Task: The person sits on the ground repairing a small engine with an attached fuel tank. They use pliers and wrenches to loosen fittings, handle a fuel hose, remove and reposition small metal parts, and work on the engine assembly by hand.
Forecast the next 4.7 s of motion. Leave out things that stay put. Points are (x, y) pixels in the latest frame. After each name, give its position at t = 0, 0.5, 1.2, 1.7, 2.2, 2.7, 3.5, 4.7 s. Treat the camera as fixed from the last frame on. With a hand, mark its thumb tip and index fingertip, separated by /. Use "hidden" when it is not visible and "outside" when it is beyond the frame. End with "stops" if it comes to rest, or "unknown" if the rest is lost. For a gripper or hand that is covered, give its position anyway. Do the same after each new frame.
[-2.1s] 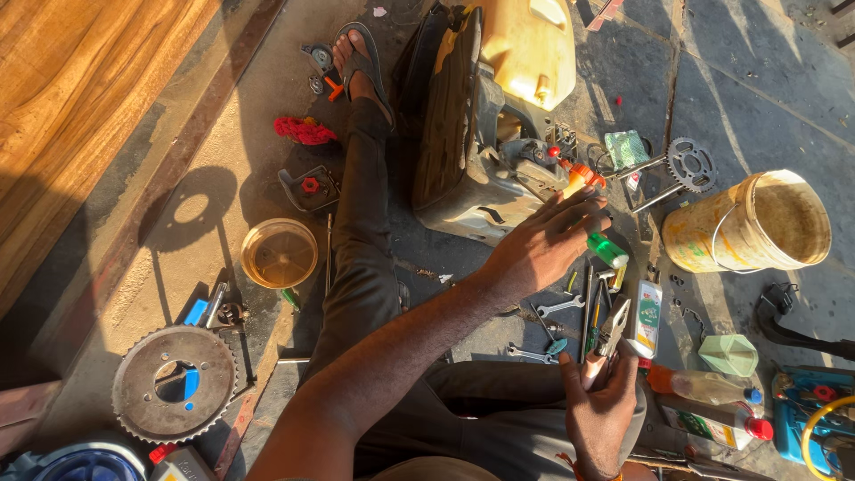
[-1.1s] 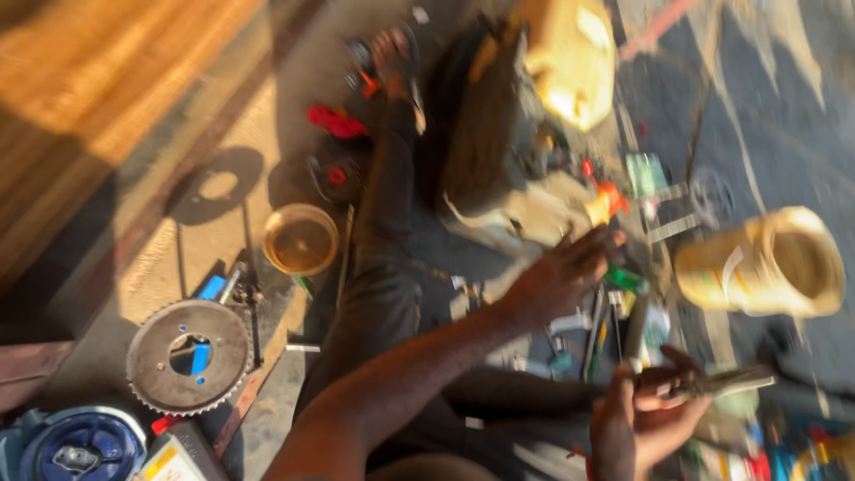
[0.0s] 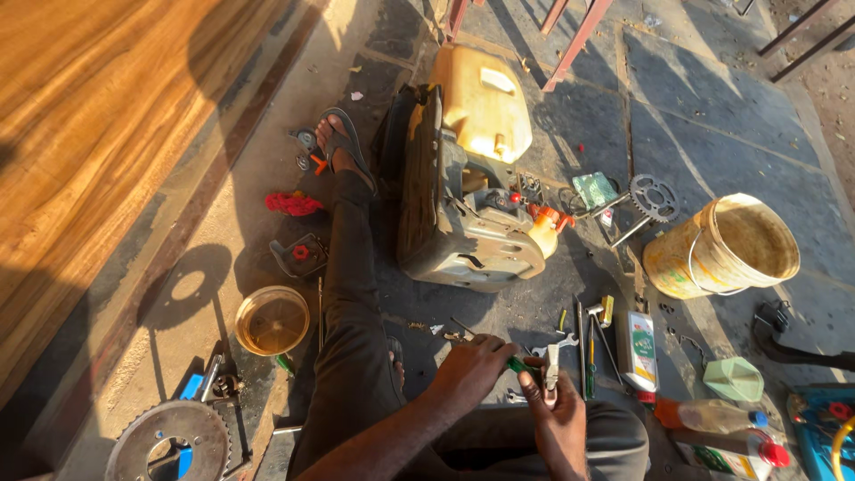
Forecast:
pliers with reddish handles: (550, 374) (604, 354) (596, 316) (587, 305) (587, 304) (550, 303) (697, 350) (511, 410)
long green-handled screwdriver: (497, 351) (538, 307) (552, 266) (551, 261) (550, 263) (529, 256) (552, 256) (470, 338)
left hand: (502, 365)/(511, 347) (517, 307)/(501, 290) (552, 254)/(575, 257) (549, 251)/(572, 252) (548, 249)/(574, 252) (542, 256)/(571, 264) (547, 240)/(571, 248) (483, 352)/(484, 354)
right hand: (522, 376)/(528, 365) (580, 340)/(591, 325) (587, 300)/(605, 289) (582, 293)/(602, 279) (584, 292)/(604, 280) (567, 305)/(578, 285) (641, 351)/(684, 338) (506, 411)/(496, 408)

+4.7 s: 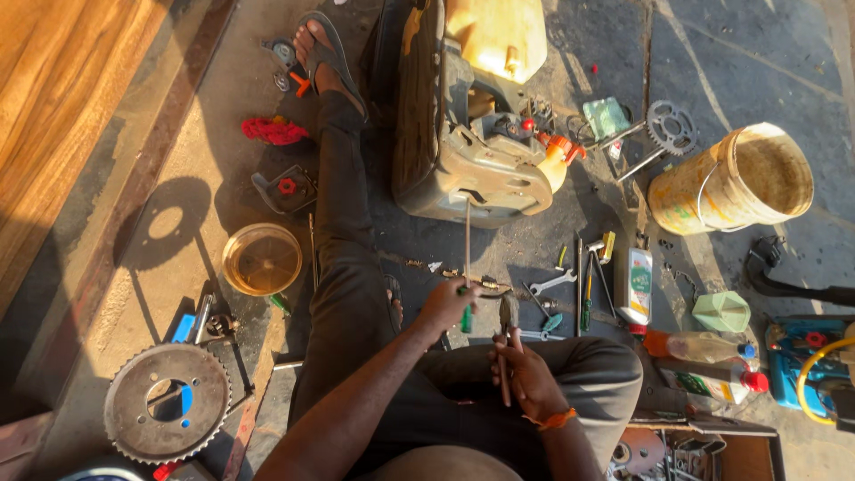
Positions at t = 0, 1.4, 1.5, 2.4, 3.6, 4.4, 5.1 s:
pliers with reddish handles: (509, 345) (506, 308) stops
long green-handled screwdriver: (468, 274) (459, 295) (472, 289) (568, 165) (538, 162) (535, 203) (550, 131)
left hand: (481, 287)/(481, 290) (459, 311)/(462, 304) (463, 287)/(460, 285) (487, 163)/(463, 116) (481, 163)/(458, 136) (491, 157)/(465, 135) (483, 162)/(458, 136)
right hand: (501, 343)/(491, 340) (458, 306)/(451, 302) (484, 302)/(476, 292) (592, 178)/(582, 170) (563, 184)/(562, 174) (538, 234)/(554, 233) (563, 116)/(576, 127)

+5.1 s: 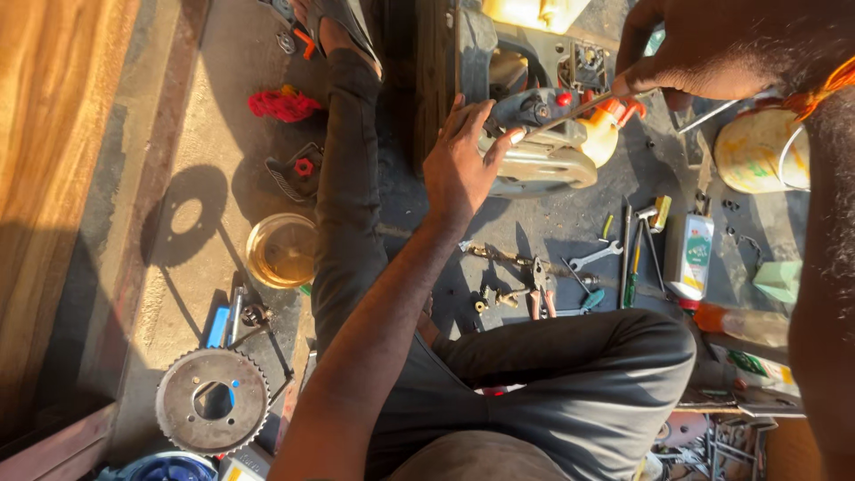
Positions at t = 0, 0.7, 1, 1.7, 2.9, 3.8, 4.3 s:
long green-handled screwdriver: (598, 102) (611, 206) (628, 190) (633, 164) (632, 179) (584, 198) (560, 240)
left hand: (515, 134)/(486, 103) (514, 135)/(482, 105) (515, 140)/(483, 107) (518, 143)/(491, 107) (508, 136)/(478, 101) (503, 119)/(469, 87) (430, 113)/(405, 91)
right hand: (616, 83)/(633, 94) (633, 237)/(637, 214) (659, 218)/(655, 205) (631, 205)/(609, 184) (611, 192)/(639, 193) (557, 202)/(593, 212) (534, 256)/(537, 249)

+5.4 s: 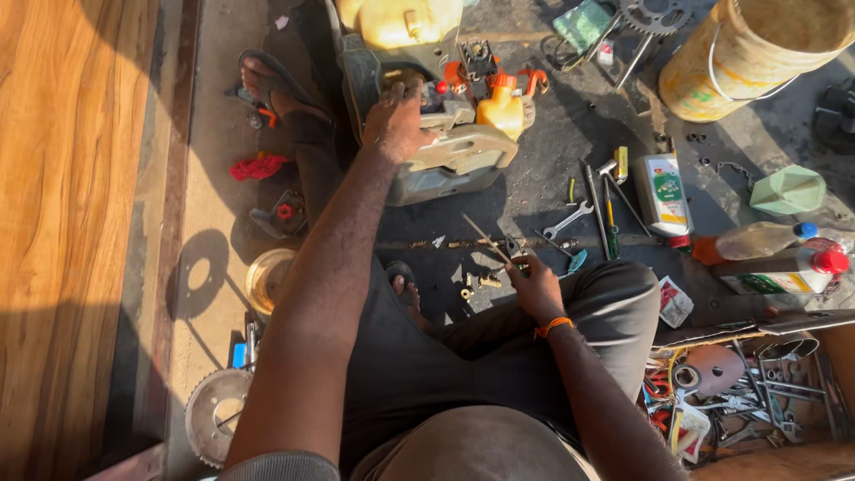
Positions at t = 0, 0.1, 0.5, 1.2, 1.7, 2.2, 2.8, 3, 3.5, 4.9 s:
long green-handled screwdriver: (497, 249) (503, 244) (536, 232) (529, 225) (530, 235) stops
left hand: (443, 141)/(420, 69) (440, 146)/(417, 78) (448, 165)/(420, 94) (457, 152)/(424, 80) (439, 181)/(406, 116) (308, 259)/(298, 255) (216, 236)/(230, 228) (212, 241)/(254, 227) (342, 253)/(346, 253) (418, 192)/(428, 125)
right hand: (501, 260)/(511, 255) (508, 257)/(515, 251) (526, 239)/(539, 233) (499, 253)/(513, 245) (458, 320)/(496, 322) (451, 305)/(481, 297) (503, 291)/(539, 275) (532, 272)/(566, 246) (537, 258)/(542, 248) (481, 217)/(484, 215)

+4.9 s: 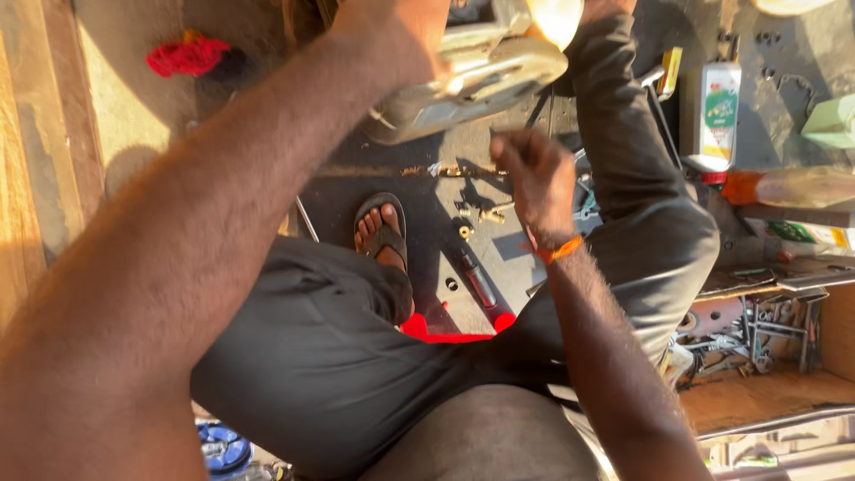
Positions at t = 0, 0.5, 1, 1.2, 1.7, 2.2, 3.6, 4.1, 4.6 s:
dark cylindrical socket driver: (477, 283) (477, 283) (477, 283) (477, 283) (477, 283) (477, 283) (477, 283) (474, 275) (465, 261)
left hand: (414, 104)/(430, 2) (466, 88)/outside unknown
right hand: (494, 143)/(496, 138) (489, 75)/(497, 65) (495, 67)/(503, 61) (494, 65)/(509, 60) (502, 60)/(499, 70) (492, 62)/(497, 77) (489, 220)/(507, 210) (457, 297)/(485, 292) (457, 257)/(461, 268)

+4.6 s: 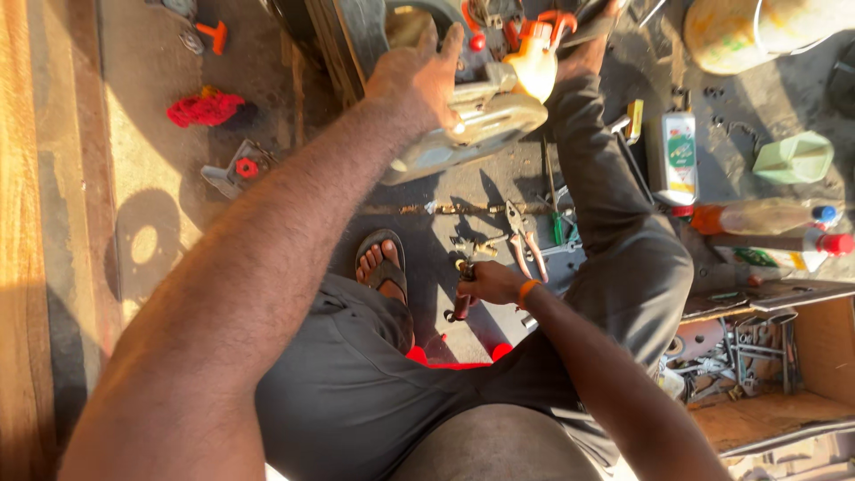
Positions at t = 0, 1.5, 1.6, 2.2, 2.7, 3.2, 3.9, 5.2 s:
dark cylindrical socket driver: (464, 291) (494, 152) (496, 154) (497, 153) (501, 160) (501, 157) (502, 158) (494, 141)
left hand: (454, 140)/(452, 23) (471, 122)/(459, 33) stops
right hand: (453, 291)/(457, 302) (476, 162)/(517, 146) (485, 160)/(511, 157) (498, 150)/(497, 163) (512, 140)/(498, 153) (516, 137)/(483, 145) (512, 137)/(482, 147) (495, 145)/(487, 152)

